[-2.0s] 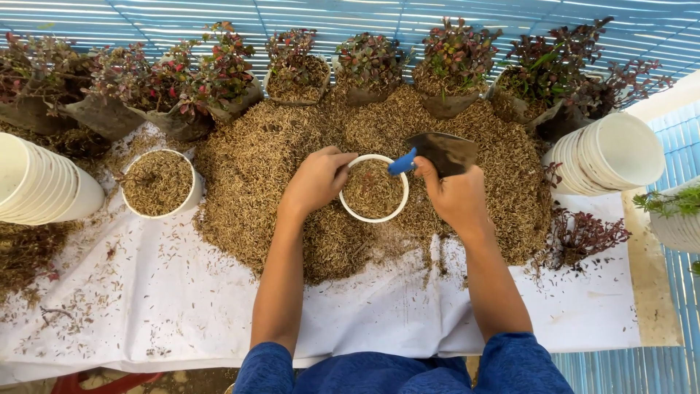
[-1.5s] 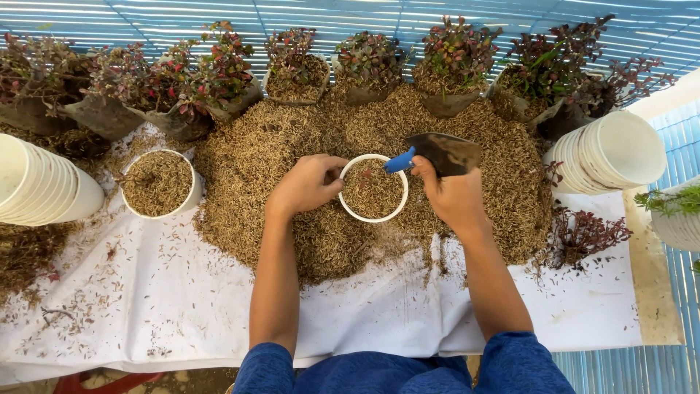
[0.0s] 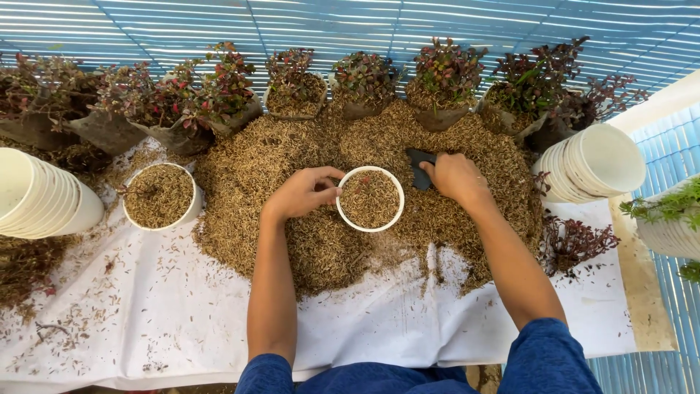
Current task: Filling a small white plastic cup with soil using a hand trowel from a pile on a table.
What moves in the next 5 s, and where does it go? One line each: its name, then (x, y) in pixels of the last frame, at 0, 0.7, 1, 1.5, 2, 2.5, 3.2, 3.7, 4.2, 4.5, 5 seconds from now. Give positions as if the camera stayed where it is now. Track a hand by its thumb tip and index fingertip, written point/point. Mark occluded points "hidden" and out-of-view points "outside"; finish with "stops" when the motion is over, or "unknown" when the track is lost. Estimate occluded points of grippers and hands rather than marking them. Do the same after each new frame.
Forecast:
hand trowel with blue handle and black blade: (424, 166) (433, 164) (430, 171) (421, 167) (434, 158) (420, 171) (430, 162) (420, 167) (452, 176) (427, 181) (430, 168)
left hand: (338, 193)/(348, 181) (337, 202)/(335, 207) (340, 200)/(333, 204) (340, 191)/(343, 180) (338, 191)/(346, 175) (340, 189)/(345, 179) (338, 186)/(346, 172) (339, 184)/(351, 171) (341, 185)/(349, 174) (334, 194)/(341, 185) (337, 176)/(343, 173)
right hand: (423, 169)/(439, 175) (428, 157)/(442, 171) (424, 165)/(443, 176) (416, 160)/(437, 171) (435, 154)/(457, 153) (417, 170)/(434, 174) (425, 156)/(438, 172) (417, 162)/(436, 168) (454, 171)/(472, 170) (428, 182)/(445, 183) (429, 165)/(440, 178)

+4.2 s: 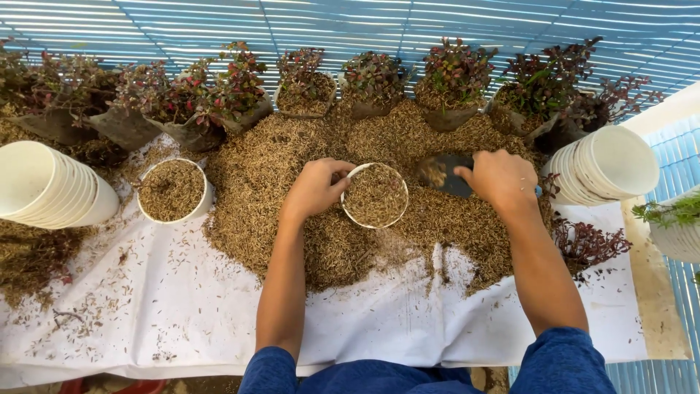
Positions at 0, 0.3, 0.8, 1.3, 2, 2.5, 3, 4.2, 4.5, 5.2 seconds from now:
hand trowel with blue handle and black blade: (459, 176) (434, 181) (437, 168) (438, 171) (418, 163) (420, 166) (451, 152) (403, 127) (416, 129) (449, 182)
left hand: (347, 183)/(356, 172) (341, 192)/(347, 183) (344, 173)/(350, 171) (350, 175)/(358, 165) (343, 191)/(349, 178) (341, 182)/(346, 175) (338, 184)/(346, 176) (340, 191)/(342, 198) (339, 193)/(341, 199) (340, 199)/(339, 181)
right hand: (461, 171)/(479, 171) (435, 181)/(452, 183) (436, 165)/(447, 178) (433, 165)/(449, 176) (413, 164)/(435, 163) (422, 164)/(436, 167) (441, 156)/(431, 175) (389, 135)/(387, 141) (405, 132)/(401, 139) (437, 181)/(436, 174)

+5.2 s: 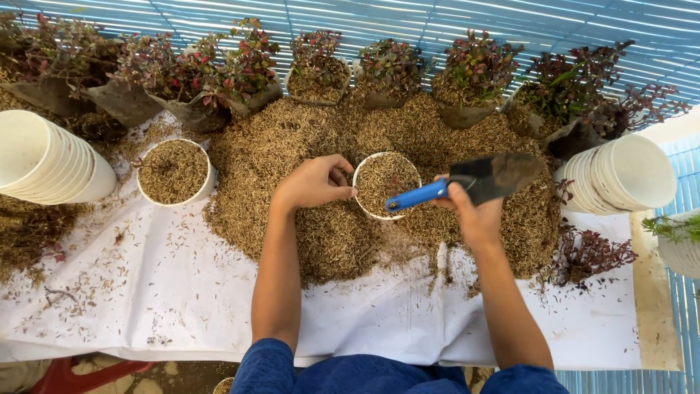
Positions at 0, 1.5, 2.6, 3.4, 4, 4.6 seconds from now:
hand trowel with blue handle and black blade: (465, 184) (464, 166) (475, 163) (488, 148) (455, 121) (450, 121)
left hand: (351, 194)/(350, 175) (379, 194)/(353, 166) (384, 207)/(361, 161) (354, 183)/(356, 177) (354, 180)/(359, 173) (356, 163)/(364, 157)
right hand: (454, 182)/(452, 175) (461, 167)/(458, 158) (468, 163)/(458, 154) (474, 148)/(462, 144) (443, 127)/(441, 129) (438, 132)/(431, 123)

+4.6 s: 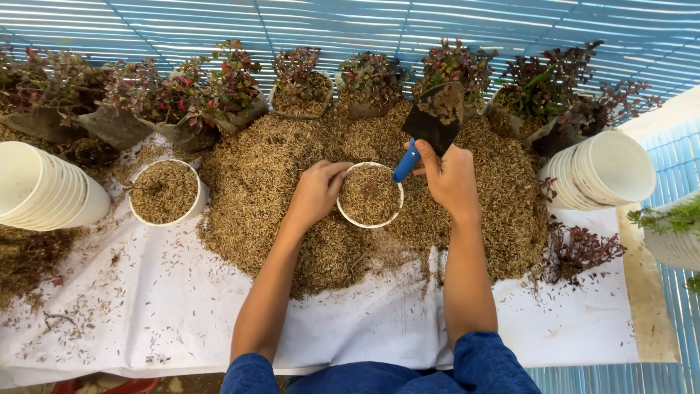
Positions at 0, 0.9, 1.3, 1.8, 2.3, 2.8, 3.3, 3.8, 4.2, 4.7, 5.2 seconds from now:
hand trowel with blue handle and black blade: (429, 129) (435, 132) (424, 133) (421, 134) (431, 134) (427, 138) (436, 139) (444, 140) (436, 147) (441, 149) (440, 142)
left hand: (343, 173)/(351, 167) (336, 190)/(344, 177) (338, 186)/(348, 172) (339, 197)/(349, 170) (338, 193)/(347, 168) stops
right hand: (418, 140)/(411, 132) (426, 153)/(424, 150) (410, 149)/(407, 150) (414, 150)/(410, 152) (416, 143)/(410, 146) (413, 152)/(408, 149) (425, 157)/(419, 151) (429, 154)/(420, 149) (424, 159)/(417, 150) (432, 163)/(425, 156) (437, 161)/(431, 155)

